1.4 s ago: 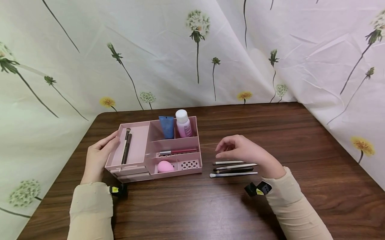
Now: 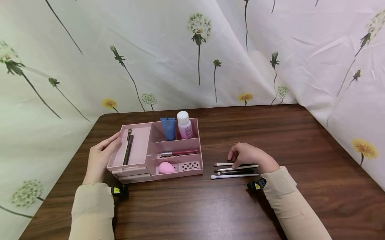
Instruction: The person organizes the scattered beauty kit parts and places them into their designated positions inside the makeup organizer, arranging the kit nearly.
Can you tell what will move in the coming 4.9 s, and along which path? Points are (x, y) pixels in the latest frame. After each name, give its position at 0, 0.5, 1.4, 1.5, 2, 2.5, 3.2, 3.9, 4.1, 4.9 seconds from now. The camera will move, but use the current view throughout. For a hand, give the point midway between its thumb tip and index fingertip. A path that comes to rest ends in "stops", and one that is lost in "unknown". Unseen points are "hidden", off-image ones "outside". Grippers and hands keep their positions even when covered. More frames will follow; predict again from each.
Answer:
slim white makeup brush: (233, 164) (234, 166) (233, 159) (233, 157) (230, 152) (226, 150) (215, 150) (198, 152) (193, 152) (172, 147)
right hand: (223, 164) (224, 166) (222, 160) (221, 158) (218, 151) (214, 147) (204, 145) (186, 146) (182, 145) (161, 138)

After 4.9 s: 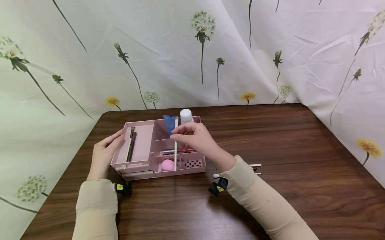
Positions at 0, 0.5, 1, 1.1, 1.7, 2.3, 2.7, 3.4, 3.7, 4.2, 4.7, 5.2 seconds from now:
slim white makeup brush: (176, 144) (163, 138) (152, 137) (151, 137) (145, 140) (146, 139) (137, 143) stops
right hand: (165, 136) (151, 130) (140, 129) (138, 129) (134, 133) (134, 132) (134, 132) (140, 141) (145, 147) (159, 152) (170, 158) (185, 155)

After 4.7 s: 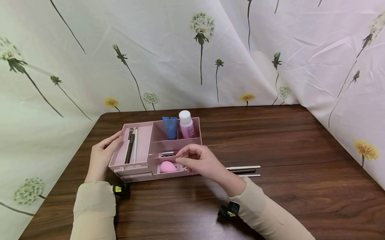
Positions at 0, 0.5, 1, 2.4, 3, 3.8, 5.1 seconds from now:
cream makeup brush with brown tip: (238, 168) (238, 168) (238, 168) (238, 168) (238, 168) (236, 166) (236, 160)
right hand: (169, 160) (184, 157) (194, 157) (215, 160) (220, 163) (223, 168) (222, 159)

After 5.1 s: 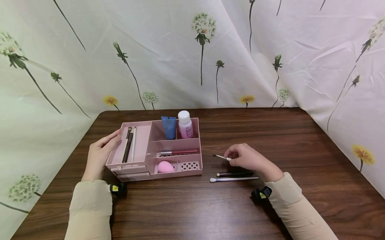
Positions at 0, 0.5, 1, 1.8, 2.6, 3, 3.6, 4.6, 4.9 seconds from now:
cream makeup brush with brown tip: (233, 161) (228, 158) (225, 156) (216, 159) (203, 160) (194, 157) (180, 153) (159, 146) (154, 140)
right hand: (220, 160) (215, 155) (211, 151) (206, 152) (194, 150) (185, 148) (171, 146) (150, 136) (145, 130)

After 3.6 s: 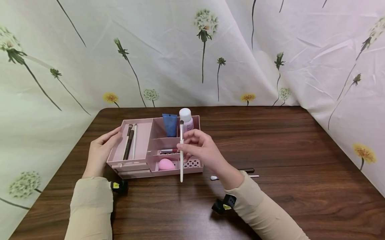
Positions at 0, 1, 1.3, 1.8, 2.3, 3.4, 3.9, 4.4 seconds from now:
cream makeup brush with brown tip: (182, 151) (161, 144) (156, 138) (147, 130) (141, 131) (141, 139) stops
right hand: (173, 144) (151, 134) (146, 128) (138, 121) (132, 123) (132, 128) (134, 128) (147, 132)

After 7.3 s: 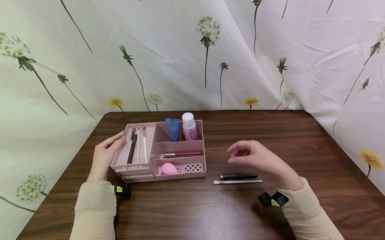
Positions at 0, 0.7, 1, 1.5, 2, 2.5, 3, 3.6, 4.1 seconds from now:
black makeup brush: (239, 176) (239, 176) (239, 176) (239, 176) (239, 177) (240, 178) (240, 177) (233, 174) (224, 176)
right hand: (221, 158) (225, 166) (226, 169) (225, 176) (226, 179) (226, 180) (225, 180) (217, 177) (212, 178)

